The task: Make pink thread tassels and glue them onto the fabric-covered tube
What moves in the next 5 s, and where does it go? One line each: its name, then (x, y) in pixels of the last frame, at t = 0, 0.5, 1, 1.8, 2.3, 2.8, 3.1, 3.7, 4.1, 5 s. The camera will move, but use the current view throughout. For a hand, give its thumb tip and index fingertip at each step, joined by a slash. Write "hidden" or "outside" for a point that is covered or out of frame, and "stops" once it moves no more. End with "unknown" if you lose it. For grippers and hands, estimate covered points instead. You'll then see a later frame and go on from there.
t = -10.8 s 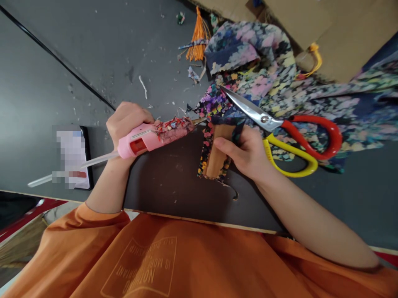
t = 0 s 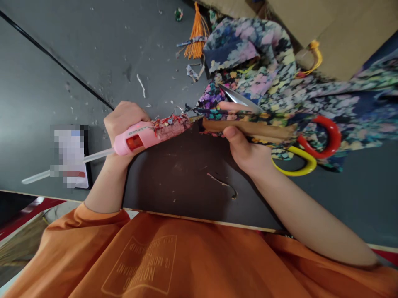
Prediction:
pink hot glue gun: (152, 133) (154, 134) (149, 135) (153, 133) (158, 137) (158, 140) (156, 133) (140, 101) (154, 91) (150, 88)
cardboard tube covered in floral fabric: (248, 128) (242, 138) (250, 109) (243, 113) (244, 111) (249, 105) stops
left hand: (158, 121)/(147, 132) (168, 123)/(139, 134) (153, 119)/(150, 128) (156, 119)/(157, 128) (162, 122)/(160, 129) (164, 125)/(159, 131) (160, 121)/(154, 125) (154, 108)/(118, 73) (153, 108)/(139, 90) unknown
right hand: (223, 127)/(215, 119) (213, 142)/(211, 105) (242, 112)/(251, 107) (234, 115)/(241, 103) (236, 114)/(244, 108) (240, 108)/(244, 109) (240, 108)/(240, 105) (241, 108)/(242, 108) (243, 109)/(245, 109) (241, 109)/(241, 110)

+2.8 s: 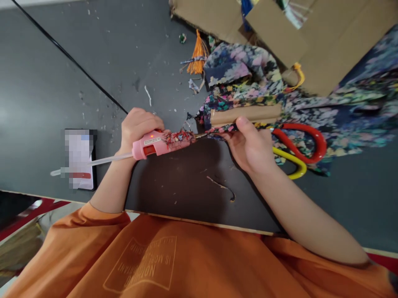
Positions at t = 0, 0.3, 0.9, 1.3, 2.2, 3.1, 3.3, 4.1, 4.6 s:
pink hot glue gun: (163, 143) (160, 137) (148, 108) (160, 100) (158, 98) (158, 98) (158, 98) (153, 126) (159, 128)
left hand: (168, 131)/(164, 135) (165, 126)/(159, 131) (159, 115)/(130, 85) (159, 115)/(146, 99) unknown

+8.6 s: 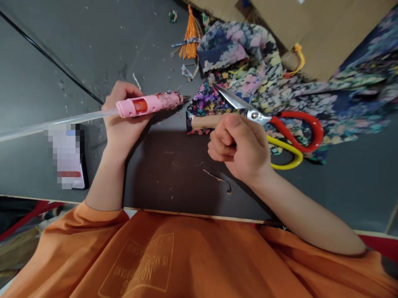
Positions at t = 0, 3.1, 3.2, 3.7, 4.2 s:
pink hot glue gun: (149, 105) (144, 86) stops
left hand: (154, 106)/(143, 102) (151, 160)/(157, 161) (152, 158)/(158, 160) (97, 135)/(108, 125) (73, 137)/(78, 130)
right hand: (232, 109)/(230, 147) (211, 138)/(205, 164) (212, 138)/(205, 163) (214, 137)/(208, 160) (220, 136)/(215, 125)

